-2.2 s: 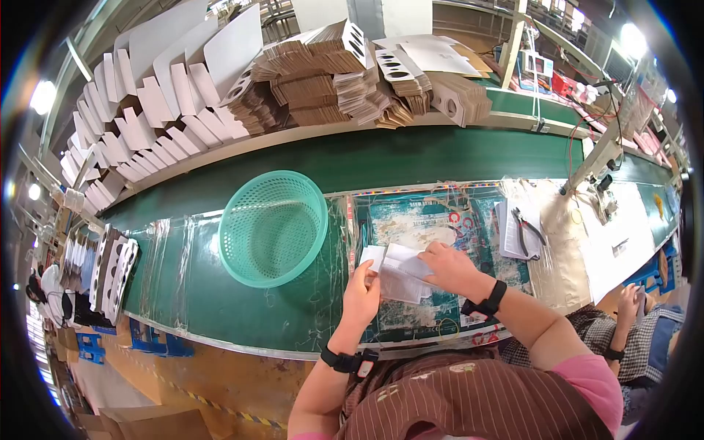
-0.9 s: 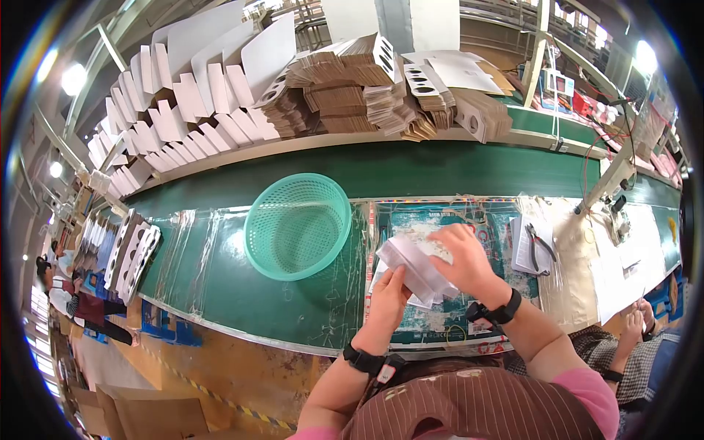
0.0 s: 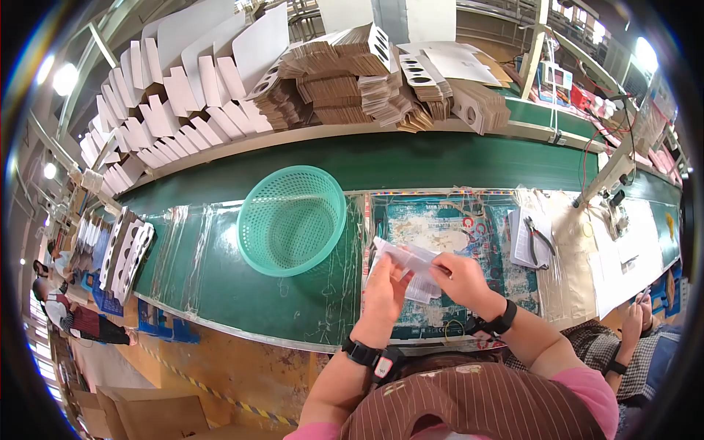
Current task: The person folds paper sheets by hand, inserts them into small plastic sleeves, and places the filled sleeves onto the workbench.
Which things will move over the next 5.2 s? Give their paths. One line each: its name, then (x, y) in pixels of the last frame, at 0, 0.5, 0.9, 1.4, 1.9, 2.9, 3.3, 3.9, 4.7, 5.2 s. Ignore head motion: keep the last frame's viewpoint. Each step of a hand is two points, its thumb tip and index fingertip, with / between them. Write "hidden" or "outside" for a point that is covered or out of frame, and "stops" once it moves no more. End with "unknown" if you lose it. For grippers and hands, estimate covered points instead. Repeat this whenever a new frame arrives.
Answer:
white printed paper sheet: (407, 258) (409, 273) (418, 266) (416, 269) (412, 263) (410, 265) (411, 261) (425, 272) (423, 268) (424, 283)
left hand: (387, 255)/(401, 250) (406, 268)/(411, 269) (412, 273)/(421, 270) (413, 271)/(420, 266) (411, 270)/(417, 268) (402, 263)/(409, 258) (406, 260)/(414, 259) (417, 270)/(422, 272) (420, 279)/(427, 279) (415, 278)/(426, 281)
right hand: (431, 275)/(432, 271) (429, 297)/(420, 290) (424, 277)/(426, 275) (424, 277)/(427, 274) (424, 284)/(428, 276) (423, 276)/(421, 273) (418, 276)/(418, 288) (435, 277)/(432, 270) (429, 275)/(431, 268) (435, 281)/(426, 281)

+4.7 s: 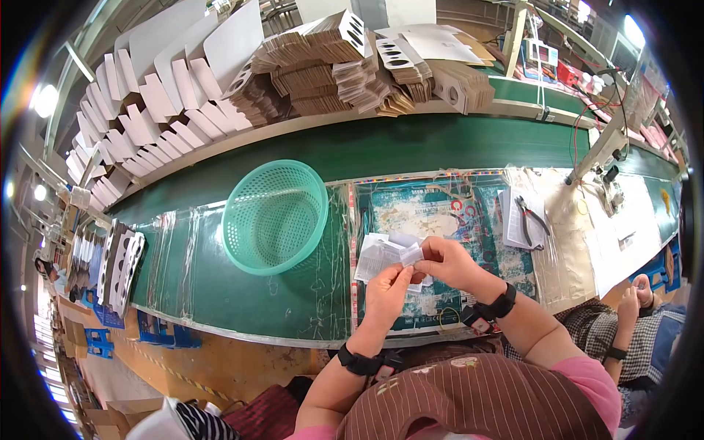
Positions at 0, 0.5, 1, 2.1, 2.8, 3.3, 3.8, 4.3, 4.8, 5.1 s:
white printed paper sheet: (410, 256) (413, 272) (416, 273) (416, 233) (402, 246) (406, 264) (412, 252) (413, 275) (422, 261) (419, 266)
left hand: (408, 268)/(415, 268) (403, 268)/(414, 270) (406, 275)/(411, 277) (399, 259)/(409, 261) (399, 257)/(405, 263) (407, 253)/(414, 253) (357, 245)/(370, 246) (404, 263)/(406, 269) (415, 271)/(416, 271) (408, 270)/(414, 268)
right hand: (417, 264)/(419, 256) (423, 269)/(414, 270) (424, 270)/(425, 273) (442, 238)/(443, 238) (423, 277)/(422, 270) (423, 280)/(427, 278) (445, 263)/(447, 261) (433, 299)/(420, 293) (430, 270)/(430, 265) (426, 273)/(427, 271)

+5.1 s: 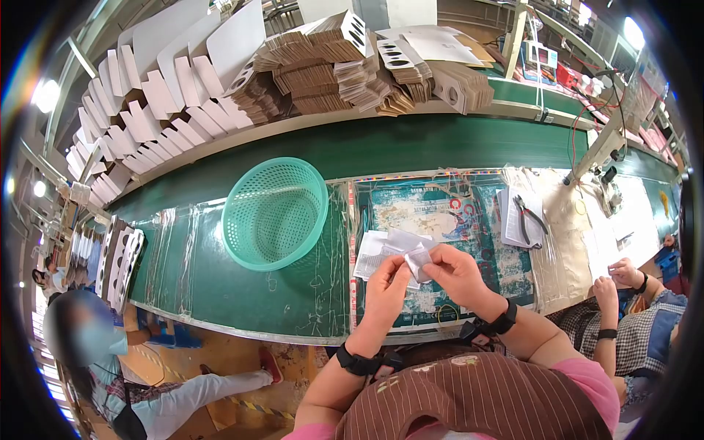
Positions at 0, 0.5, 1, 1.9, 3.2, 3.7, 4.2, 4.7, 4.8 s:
white printed paper sheet: (418, 262) (413, 262) (412, 258) (412, 257) (416, 261) (421, 266) (425, 276) (417, 282) (415, 279)
left hand: (407, 266)/(413, 264) (403, 262)/(408, 267) (392, 256)/(395, 259) (399, 258)/(399, 271) (419, 278)/(419, 279) (417, 274)/(426, 277) (416, 273)/(426, 278) (408, 278)/(412, 288) (403, 276)/(409, 284)
right hand: (425, 269)/(426, 267) (422, 272)/(425, 268) (420, 279)/(421, 272) (417, 279)/(416, 284) (429, 271)/(434, 268) (428, 271)/(422, 267) (437, 275)/(425, 271) (429, 277)/(429, 275) (425, 279)/(425, 278)

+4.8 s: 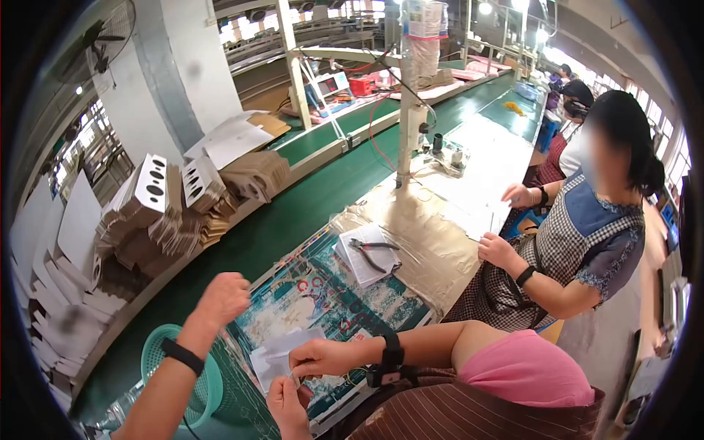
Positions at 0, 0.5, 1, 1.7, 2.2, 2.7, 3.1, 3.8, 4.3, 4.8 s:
white printed paper sheet: (295, 376) hidden hidden hidden (282, 355) (278, 357) (281, 363) (288, 368) (277, 376) (286, 361)
left hand: (287, 378)/(297, 381) (289, 379)/(310, 375) (298, 384)/(302, 382) (289, 383)/(300, 380) (287, 370)/(299, 374) (284, 365)/(291, 374) (271, 364)/(281, 375) (271, 366)/(282, 360) (276, 367)/(290, 365) (289, 361)/(295, 361)
right hand: (298, 374)/(300, 372) (318, 396)/(316, 390) (311, 351)/(310, 347) (311, 345)/(296, 335) (310, 362)/(309, 358) (304, 367)/(294, 348) (306, 367)/(290, 355) (308, 360)/(310, 362) (317, 378)/(302, 378) (301, 372)/(295, 368)

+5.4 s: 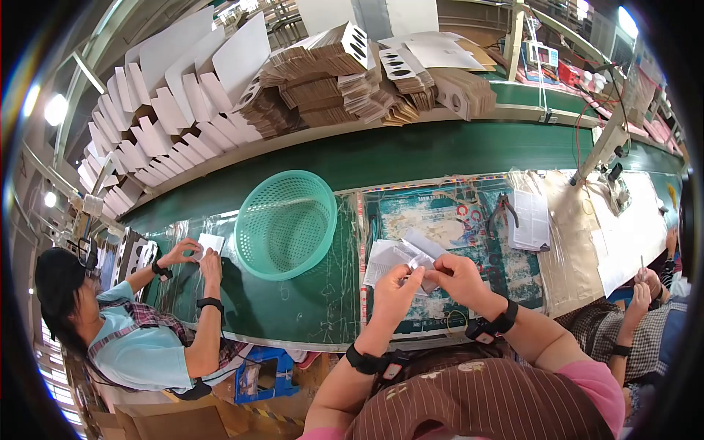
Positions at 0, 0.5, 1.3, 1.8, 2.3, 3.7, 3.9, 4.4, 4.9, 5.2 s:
white printed paper sheet: (421, 267) (418, 271) (406, 260) (407, 261) (413, 258) (425, 279) (427, 280) (425, 278) (426, 266) (426, 259)
left hand: (415, 272)/(417, 276) (409, 266)/(412, 274) (392, 255)/(395, 266) (408, 266)/(411, 279) (415, 268)/(420, 279) (415, 278)/(418, 282) (415, 278)/(419, 281) (419, 279)/(420, 284) (411, 273)/(430, 282) (425, 288)/(433, 292)
right hand: (428, 274)/(435, 273) (429, 288)/(433, 280) (432, 265)/(431, 276) (432, 266)/(430, 268) (434, 274)/(431, 267) (431, 275)/(422, 276) (434, 275)/(421, 278) (432, 276)/(430, 275) (421, 302)/(422, 296) (427, 298)/(428, 288)

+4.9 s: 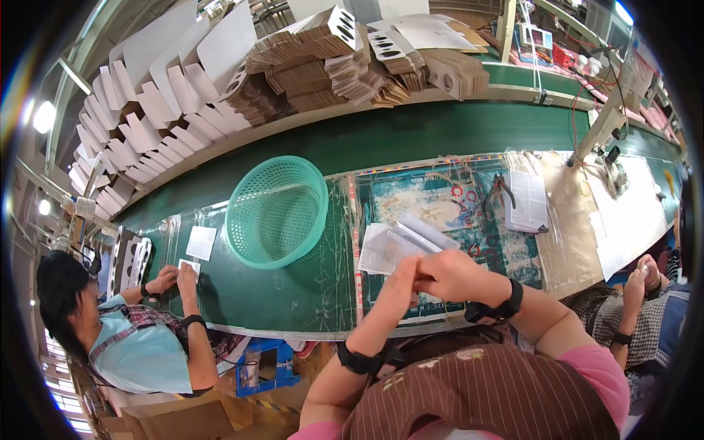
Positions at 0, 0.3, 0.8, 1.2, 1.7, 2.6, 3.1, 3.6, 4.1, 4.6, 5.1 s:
white printed paper sheet: (421, 249) (421, 242) (422, 231) (411, 240) (399, 249) (395, 249) (405, 248) (418, 255) (407, 254) stops
left hand: (406, 257)/(426, 265) (421, 272)/(430, 276) (400, 261)/(408, 262) (409, 241)/(414, 250) (400, 248)/(405, 260) (396, 249)/(403, 262) (409, 255)/(411, 262) (413, 265)/(416, 261) (401, 249)/(403, 251) (389, 245)/(394, 248) (392, 243)/(396, 247)
right hand: (418, 287)/(418, 280) (424, 282)/(424, 271) (448, 224)/(451, 224) (437, 240)/(437, 236) (424, 267)/(415, 249) (435, 267)/(428, 261) (424, 274)/(421, 269) (422, 261)/(427, 257) (416, 271)/(420, 266) (414, 259)/(417, 262) (406, 267)/(406, 275)

